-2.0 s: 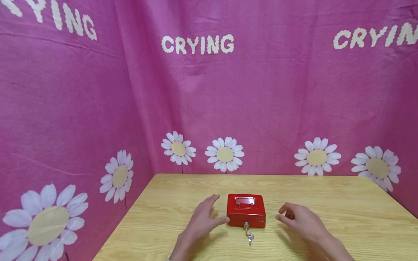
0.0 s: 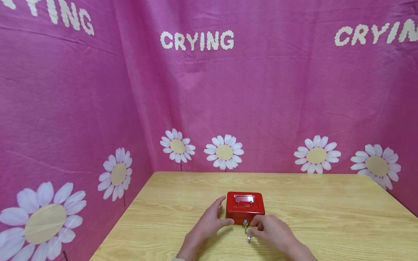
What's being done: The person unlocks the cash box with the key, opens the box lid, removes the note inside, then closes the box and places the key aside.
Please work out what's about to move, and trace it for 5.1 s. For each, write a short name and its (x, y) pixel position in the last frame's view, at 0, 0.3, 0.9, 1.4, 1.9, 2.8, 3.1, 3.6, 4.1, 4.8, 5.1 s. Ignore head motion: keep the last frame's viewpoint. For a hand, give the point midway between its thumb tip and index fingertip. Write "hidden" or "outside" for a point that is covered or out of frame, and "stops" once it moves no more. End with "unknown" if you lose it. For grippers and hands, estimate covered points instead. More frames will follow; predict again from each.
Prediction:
right hand: (251, 227) (249, 228) (247, 228) (246, 228) (245, 228) (247, 227) (248, 225) (249, 227) (248, 226) (253, 209) (256, 204)

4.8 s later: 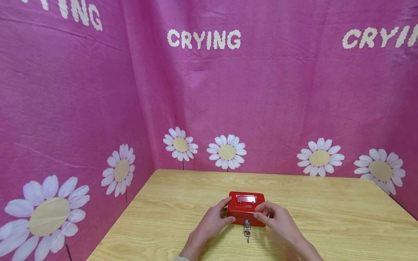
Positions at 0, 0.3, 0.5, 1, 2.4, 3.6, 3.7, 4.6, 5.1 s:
left hand: (235, 203) (235, 203) (235, 203) (235, 203) (235, 203) (234, 200) (234, 200) (235, 195) (235, 192)
right hand: (255, 210) (258, 204) (260, 202) (263, 200) (263, 206) (262, 204) (262, 204) (262, 199) (262, 195)

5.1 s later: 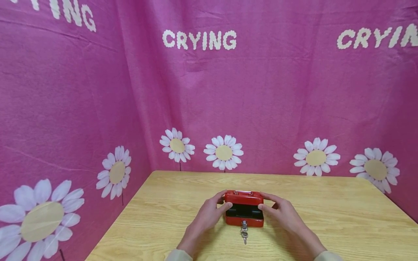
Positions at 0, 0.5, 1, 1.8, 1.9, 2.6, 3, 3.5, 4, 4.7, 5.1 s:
left hand: (232, 193) (231, 191) (231, 188) (232, 189) (232, 189) (234, 199) (233, 204) stops
right hand: (259, 196) (259, 193) (259, 188) (260, 187) (260, 188) (260, 188) (260, 187) (259, 185) (263, 185) (260, 198) (259, 199)

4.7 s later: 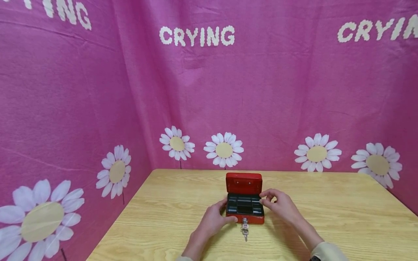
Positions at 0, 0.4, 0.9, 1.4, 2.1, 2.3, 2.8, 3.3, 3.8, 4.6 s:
black plastic coin tray: (245, 204) (245, 204) (245, 204) (245, 204) (245, 205) (245, 205) (245, 204) (246, 203) (251, 201) (265, 202)
right hand: (260, 195) (259, 197) (257, 200) (256, 201) (256, 202) (256, 202) (256, 200) (257, 198) (263, 198) (276, 198)

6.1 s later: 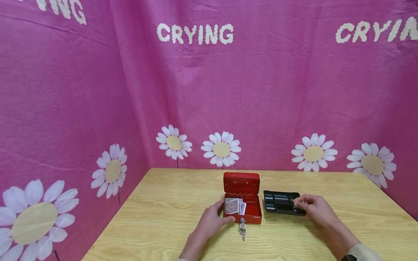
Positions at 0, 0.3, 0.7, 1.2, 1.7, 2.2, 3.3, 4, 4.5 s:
right hand: (292, 199) (292, 200) (292, 200) (292, 199) (291, 197) (285, 195) (268, 197) (257, 200) (250, 201)

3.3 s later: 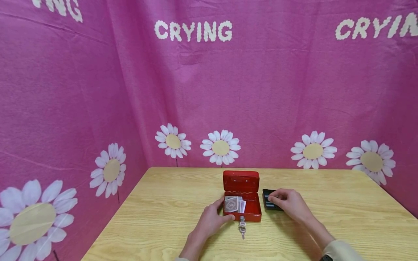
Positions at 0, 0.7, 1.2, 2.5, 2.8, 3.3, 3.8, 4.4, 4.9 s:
gray-brown paper note: (231, 204) (231, 204) (231, 204) (231, 204) (231, 204) (232, 204) (235, 199) (248, 198) (253, 199)
right hand: (268, 195) (257, 198) (249, 200) (238, 202) (238, 204) (240, 205) (243, 201) (255, 201) (261, 202)

